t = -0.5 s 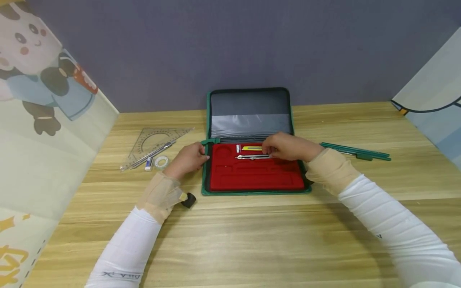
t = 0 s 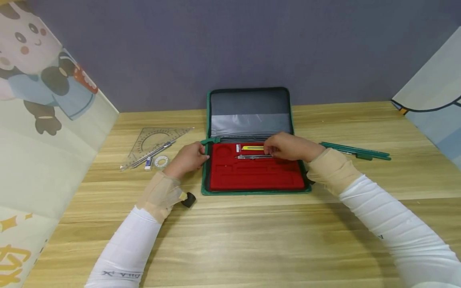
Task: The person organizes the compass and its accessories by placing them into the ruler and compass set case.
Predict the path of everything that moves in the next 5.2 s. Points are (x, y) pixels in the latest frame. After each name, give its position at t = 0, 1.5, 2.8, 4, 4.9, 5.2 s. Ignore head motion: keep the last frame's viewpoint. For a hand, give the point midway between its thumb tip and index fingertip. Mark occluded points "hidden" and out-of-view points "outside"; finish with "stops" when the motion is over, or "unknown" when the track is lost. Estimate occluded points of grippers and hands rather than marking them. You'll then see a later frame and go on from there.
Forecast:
right hand: (273, 154) (314, 144) (357, 152) (347, 155) stops

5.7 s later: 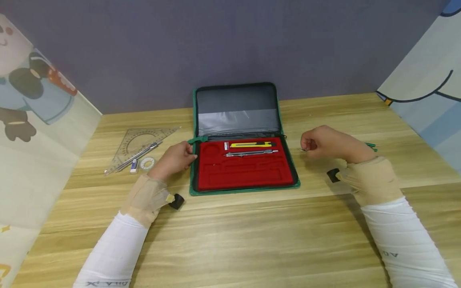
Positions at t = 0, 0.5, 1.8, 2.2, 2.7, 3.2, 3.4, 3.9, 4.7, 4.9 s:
small metal compass pin: (304, 150) (280, 159) (269, 166) stops
right hand: (312, 151) (289, 160) (274, 166) (278, 161) (307, 151) (325, 151) (331, 152) (347, 151) (355, 152) (355, 153)

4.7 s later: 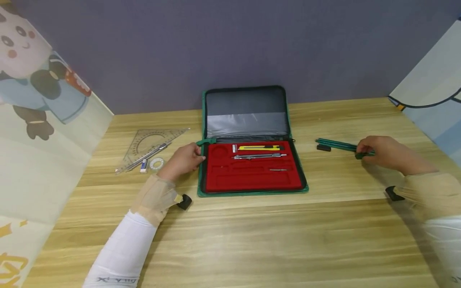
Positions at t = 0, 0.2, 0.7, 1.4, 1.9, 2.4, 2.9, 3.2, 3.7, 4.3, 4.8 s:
small green lead case: (362, 155) (362, 156) (350, 156) (306, 158) (285, 161) (264, 167) (257, 169) (256, 168) stops
right hand: (366, 157) (366, 159) (353, 159) (308, 160) (286, 164) (265, 171) (260, 172) (258, 171) stops

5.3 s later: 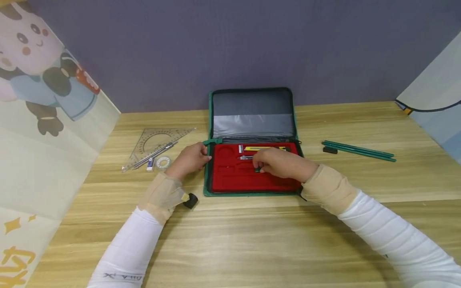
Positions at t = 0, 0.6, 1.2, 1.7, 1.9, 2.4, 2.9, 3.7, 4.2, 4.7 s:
small black case: (330, 150) (330, 150) (330, 150) (330, 150) (330, 150) (330, 151) (330, 151) (329, 151) (326, 153) (312, 156)
right hand: (261, 172) (262, 173) (262, 172) (269, 170) (283, 164) (314, 157) (330, 154) (332, 153) (328, 156) (314, 159)

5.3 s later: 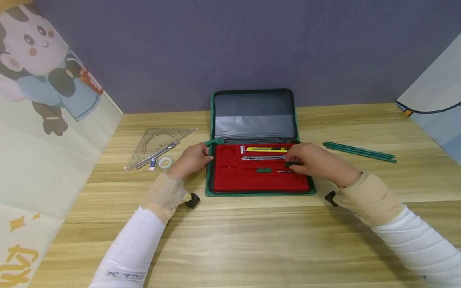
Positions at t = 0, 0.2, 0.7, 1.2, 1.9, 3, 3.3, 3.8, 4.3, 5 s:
small black case: (291, 164) (282, 166) (261, 168) (250, 169) stops
right hand: (292, 166) (283, 168) (261, 172) (251, 174) (248, 173) (282, 158) (304, 158) (343, 154) (362, 155) (366, 162)

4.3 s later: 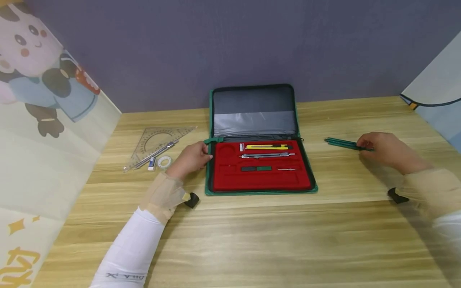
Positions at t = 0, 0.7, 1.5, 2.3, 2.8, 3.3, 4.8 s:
green pencil: (362, 149) (366, 155) (349, 159) (309, 168) (275, 173) (261, 182) (258, 183)
right hand: (365, 151) (369, 158) (353, 163) (315, 170) (283, 177) (266, 184) (263, 185)

